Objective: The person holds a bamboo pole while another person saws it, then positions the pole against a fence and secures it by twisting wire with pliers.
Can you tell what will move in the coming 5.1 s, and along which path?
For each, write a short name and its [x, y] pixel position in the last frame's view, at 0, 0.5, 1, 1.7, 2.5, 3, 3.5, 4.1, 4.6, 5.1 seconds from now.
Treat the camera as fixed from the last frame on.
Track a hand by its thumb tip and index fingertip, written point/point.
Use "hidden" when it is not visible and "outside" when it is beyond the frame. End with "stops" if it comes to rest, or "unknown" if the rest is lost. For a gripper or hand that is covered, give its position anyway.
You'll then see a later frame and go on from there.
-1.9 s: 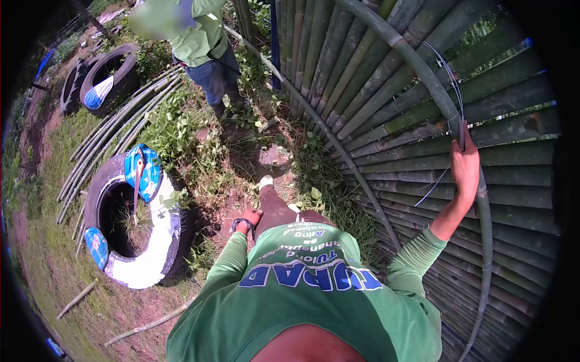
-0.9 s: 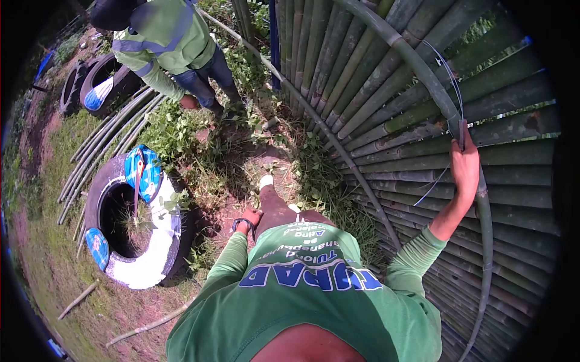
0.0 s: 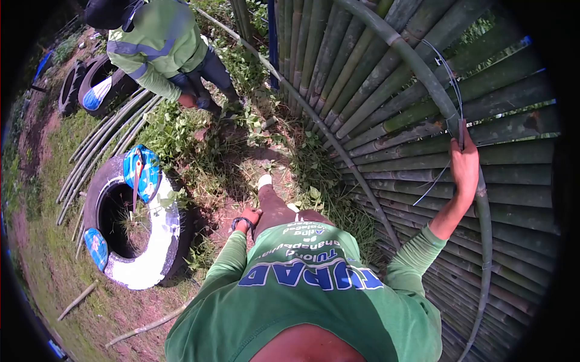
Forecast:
blue-handled pliers: [462, 137] [461, 137] [461, 137] [348, 100] [266, 70] [253, 62] [282, 40] [268, 2] outside [264, 9]
thin metal tie wire: [456, 96] [456, 97] [459, 102] [359, 71] [259, 70] [262, 46] [278, 45] [262, 9] [259, 6] outside
left hand: [260, 209]/[258, 209] [259, 209]/[257, 209] [256, 195]/[254, 196] [266, 102]/[270, 98] [210, 105]/[215, 100] [242, 89]/[248, 87] [250, 72]/[256, 73] [241, 30]/[246, 31] [241, 22]/[247, 23] [236, 2]/outside
right hand: [457, 138]/[464, 118] [457, 141]/[464, 120] [456, 139]/[466, 118] [343, 93]/[349, 82] [263, 55]/[265, 55] [247, 54]/[248, 54] [277, 31]/[278, 29] outside outside [259, 6]/[264, 6]

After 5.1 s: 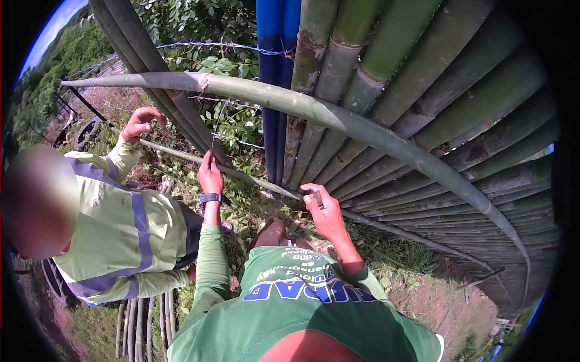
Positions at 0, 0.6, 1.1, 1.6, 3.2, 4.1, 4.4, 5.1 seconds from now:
blue-handled pliers: [318, 198] [317, 177] [287, 172] [290, 167] [264, 129] [280, 113] [276, 126] [264, 139]
thin metal tie wire: [217, 127] [236, 77] [256, 54] [272, 71] [295, 96] [286, 93] [287, 92] [282, 95]
left hand: [212, 157]/[211, 147] [215, 96]/[219, 84] [138, 71]/[140, 72] [139, 70]/[140, 72] [244, 105]/[247, 111] [254, 103]/[265, 104] [252, 101]/[259, 100] [249, 96]/[255, 100]
right hand: [307, 195]/[307, 185] [310, 165]/[311, 163] [284, 160]/[287, 157] [283, 160]/[287, 157] [272, 120]/[271, 100] [264, 101]/[273, 104] [265, 103]/[266, 110] [260, 113]/[260, 120]

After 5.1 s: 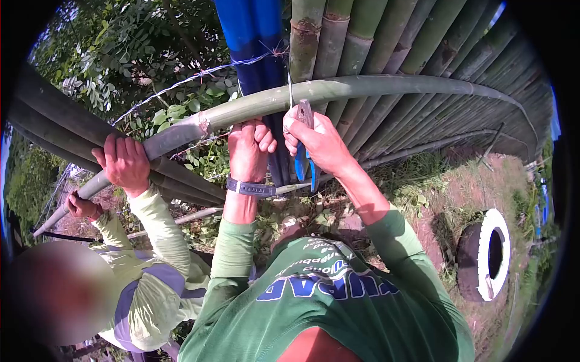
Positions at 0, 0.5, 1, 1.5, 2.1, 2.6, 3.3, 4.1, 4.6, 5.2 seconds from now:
blue-handled pliers: [305, 140] [298, 125] [299, 126] [301, 128] [303, 128] [322, 178] [303, 147] [301, 144] [300, 144] [303, 155]
left hand: [253, 113]/[260, 113] [268, 118]/[276, 116] [264, 117]/[272, 115] [263, 120]/[267, 116] [270, 115]/[276, 112] [271, 115]/[276, 109] [268, 117]/[272, 112] stops
right hand: [287, 119]/[288, 126] [284, 120]/[289, 118] [283, 120]/[285, 117] [285, 118]/[280, 120] [280, 116]/[279, 118] [318, 183]/[316, 167] [304, 165]/[302, 154] [306, 162]/[311, 129] [307, 162]/[313, 129] [307, 167]/[309, 144]

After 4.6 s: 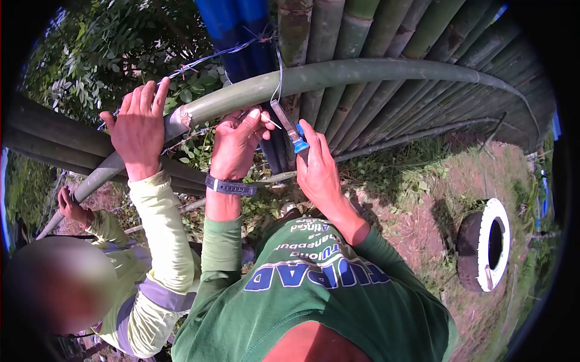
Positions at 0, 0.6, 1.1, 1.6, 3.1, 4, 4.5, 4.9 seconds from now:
blue-handled pliers: [294, 136] [298, 147] [286, 142] [283, 149] [304, 144] [301, 145] [291, 153] [284, 149]
thin metal tie wire: [280, 80] [285, 88] [286, 89] [291, 89] [288, 89] [287, 88] [292, 87] [278, 83]
left hand: [254, 109]/[261, 104] [254, 107]/[262, 104] [260, 107]/[264, 97] [261, 108]/[264, 100] [264, 105]/[266, 100] [263, 106]/[266, 101] [252, 132]/[268, 123] [209, 90]/[233, 98]
right hand: [302, 155]/[308, 119] [303, 160]/[304, 135] [285, 145]/[292, 127] [279, 158]/[284, 142] [311, 178]/[312, 145] [306, 170]/[312, 147] [281, 179]/[282, 178] [297, 173]/[279, 184]

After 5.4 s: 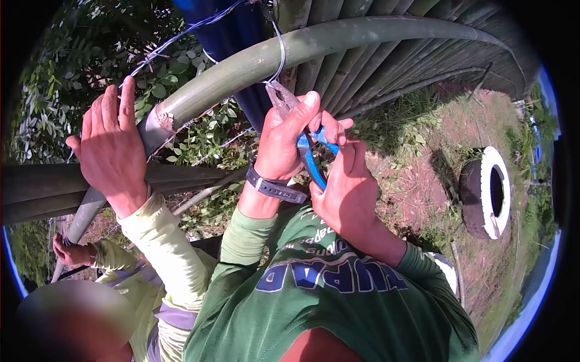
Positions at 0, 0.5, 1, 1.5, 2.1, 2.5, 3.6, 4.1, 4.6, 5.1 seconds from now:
blue-handled pliers: [304, 131] [308, 132] [306, 132] [304, 132] [290, 132] [291, 135] [284, 135] [284, 136] [291, 120] [290, 122]
thin metal tie wire: [282, 54] [279, 56] [277, 55] [275, 53] [273, 53] [272, 52] [271, 51] [269, 50] [265, 49] [269, 53]
left hand: [306, 90]/[311, 125] [320, 104]/[324, 121] [311, 94]/[315, 109] [275, 85]/[284, 104] [308, 116]/[314, 128] [308, 106]/[311, 123] [288, 100]/[301, 104] [299, 102]/[299, 117] [304, 83]/[305, 98] [308, 94]/[310, 105]
right hand: [320, 175]/[343, 131] [332, 205]/[306, 175] [314, 164]/[309, 172] [304, 185]/[308, 161] [329, 193]/[298, 185] [314, 162]/[287, 185] [300, 171]/[277, 159] [295, 149]/[279, 178] [300, 156]/[325, 123] [296, 164]/[314, 143]

